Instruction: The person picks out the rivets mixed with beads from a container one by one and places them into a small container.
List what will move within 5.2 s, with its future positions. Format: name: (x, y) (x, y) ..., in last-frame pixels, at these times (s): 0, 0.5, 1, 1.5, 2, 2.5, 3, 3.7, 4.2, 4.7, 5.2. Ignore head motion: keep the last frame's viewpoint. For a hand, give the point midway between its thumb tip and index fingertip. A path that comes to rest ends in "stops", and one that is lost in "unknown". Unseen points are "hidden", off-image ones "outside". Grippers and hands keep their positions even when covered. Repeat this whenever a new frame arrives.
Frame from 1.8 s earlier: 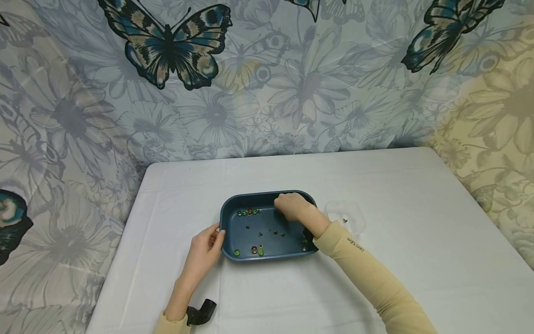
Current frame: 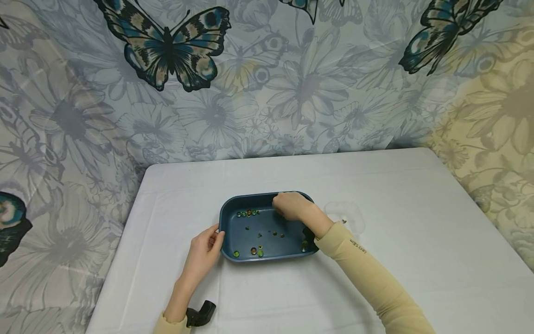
right hand: (288, 213) (286, 212) (290, 211) (302, 208) (315, 208) (330, 209) (338, 211) (349, 215) stops

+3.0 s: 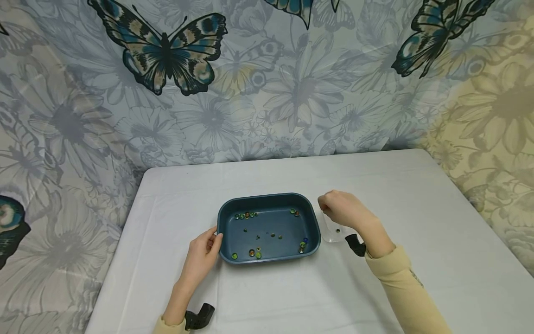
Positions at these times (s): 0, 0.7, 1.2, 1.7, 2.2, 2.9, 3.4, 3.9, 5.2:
right hand: (334, 212) (345, 215) (346, 217) (346, 218) (345, 217) (340, 215) (334, 211) (326, 210) (303, 213)

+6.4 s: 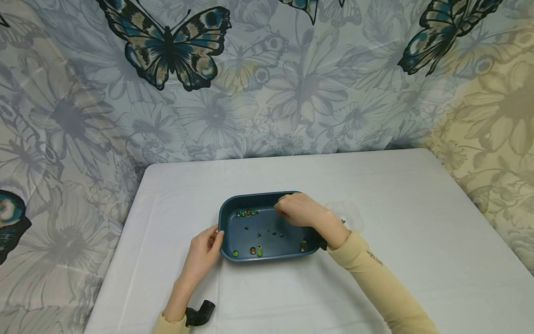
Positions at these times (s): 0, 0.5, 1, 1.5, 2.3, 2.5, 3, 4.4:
right hand: (289, 217) (283, 219) (284, 223) (282, 228) (280, 231) stops

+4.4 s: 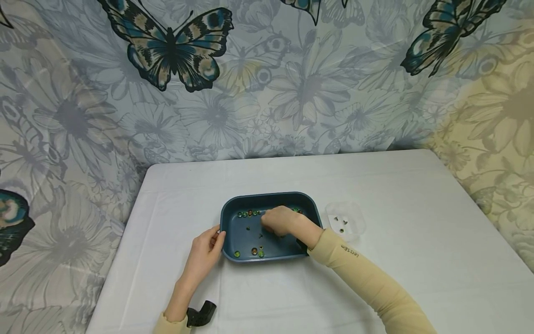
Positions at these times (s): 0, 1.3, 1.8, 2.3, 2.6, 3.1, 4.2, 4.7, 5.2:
right hand: (280, 231) (291, 214) (311, 207) (332, 207) (339, 209) (345, 211) (352, 219) stops

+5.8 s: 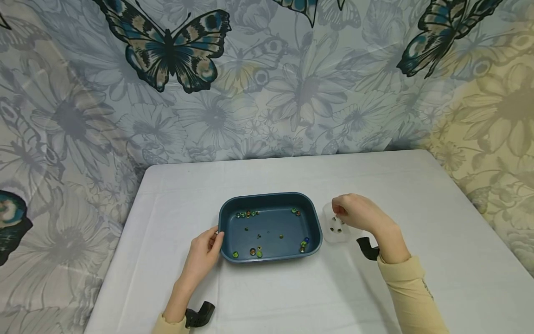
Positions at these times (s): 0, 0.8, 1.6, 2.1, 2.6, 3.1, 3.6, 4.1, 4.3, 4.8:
right hand: (348, 216) (342, 214) (329, 211) (321, 213) (313, 214) (304, 215) (296, 218) (291, 219) (290, 220) (287, 225)

